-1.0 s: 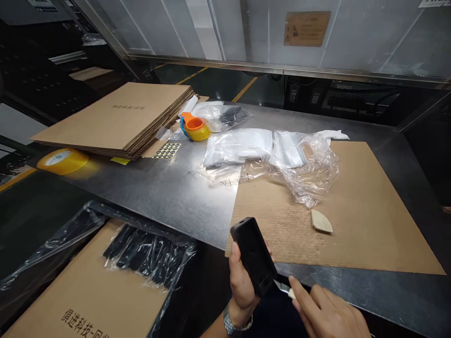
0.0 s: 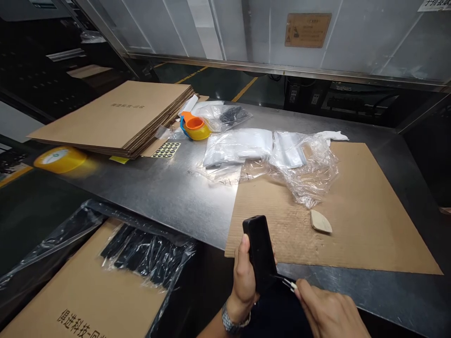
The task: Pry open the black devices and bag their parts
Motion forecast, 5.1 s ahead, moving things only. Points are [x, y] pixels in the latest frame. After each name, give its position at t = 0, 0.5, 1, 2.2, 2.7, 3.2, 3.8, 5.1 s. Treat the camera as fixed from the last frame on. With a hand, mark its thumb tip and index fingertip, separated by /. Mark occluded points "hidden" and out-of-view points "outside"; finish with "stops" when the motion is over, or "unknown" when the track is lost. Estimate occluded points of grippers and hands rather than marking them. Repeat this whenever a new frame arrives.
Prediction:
black plastic device shell: [260, 253] [266, 251] [290, 267] [296, 297] [289, 283] [292, 288] [284, 275] [273, 271]
slim metal utility knife: [293, 287] [293, 287] [293, 286] [317, 256] [317, 261] [321, 263] [309, 275] [325, 282]
left hand: [245, 233]/[270, 246] [253, 230]/[277, 245] [281, 240]/[291, 256] [286, 260]/[309, 312] [276, 249]/[297, 267] [277, 260]/[297, 271] [274, 251]/[296, 260] [275, 258]/[268, 236]

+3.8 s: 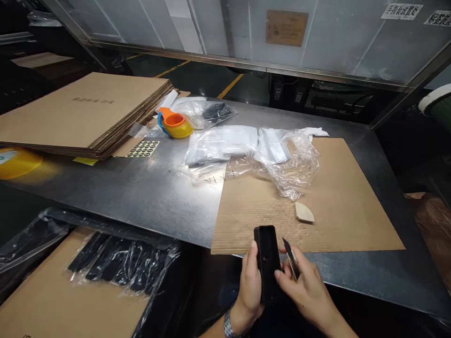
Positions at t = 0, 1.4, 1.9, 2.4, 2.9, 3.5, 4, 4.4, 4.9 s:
black plastic device shell: [268, 264] [256, 261] [262, 265] [263, 265] [263, 265] stops
slim metal utility knife: [292, 261] [305, 265] [284, 261] [282, 258] [281, 259] [284, 252] [281, 254] stops
left hand: [258, 242]/[280, 249] [258, 248]/[253, 229] [263, 254]/[260, 236] [264, 254]/[256, 234] [264, 253]/[253, 235] [264, 256]/[254, 236] [266, 259]/[258, 238] stops
right hand: [278, 268]/[277, 254] [312, 272]/[293, 243] [286, 265]/[278, 252] [284, 262]/[278, 250] [284, 264]/[277, 250] [287, 258]/[280, 244] [282, 258]/[276, 244] stops

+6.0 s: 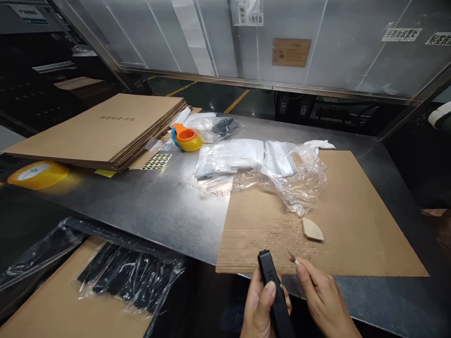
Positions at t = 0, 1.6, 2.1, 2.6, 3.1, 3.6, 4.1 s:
black plastic device shell: [274, 292] hidden [278, 220] stops
slim metal utility knife: [297, 265] [332, 223] hidden hidden hidden hidden hidden
small clear plastic bag: hidden hidden [279, 159] [279, 161] [284, 161] [288, 166] [302, 164]
right hand: [299, 267]/[289, 269] [327, 216]/[323, 209] [282, 174]/[283, 172] [289, 172]/[292, 174] [296, 165]/[298, 174] [294, 173]/[298, 178] [311, 159]/[309, 164]

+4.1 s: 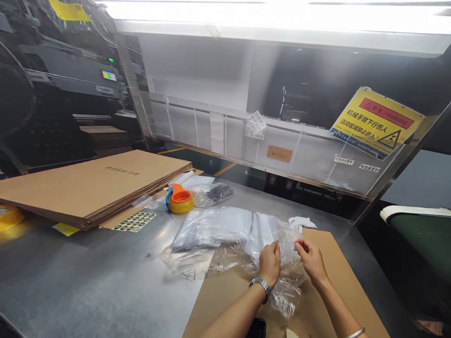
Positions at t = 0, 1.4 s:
black plastic device shell: [257, 330] outside
small clear plastic bag: [285, 246] [223, 328]
left hand: [282, 245]/[281, 243] outside
right hand: [293, 242]/[292, 247] outside

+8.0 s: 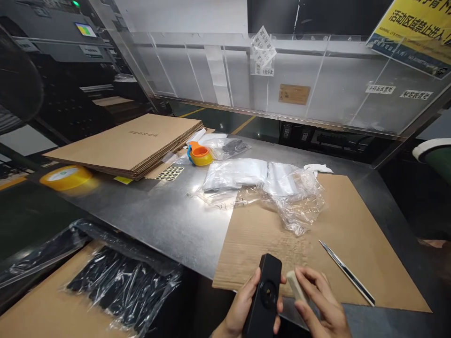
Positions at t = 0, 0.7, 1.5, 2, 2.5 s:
beige wedge-shaped pad: [296, 286] [284, 280] [299, 270] [307, 265] [308, 253]
black plastic device shell: [265, 298] [270, 316] [268, 290] [268, 289] [272, 289]
left hand: [262, 266]/[285, 289] [265, 276]/[289, 294] [264, 263]/[278, 272] [266, 267]/[260, 255] [282, 293]/[270, 257]
right hand: [298, 304]/[294, 275] [287, 293]/[275, 272] unknown

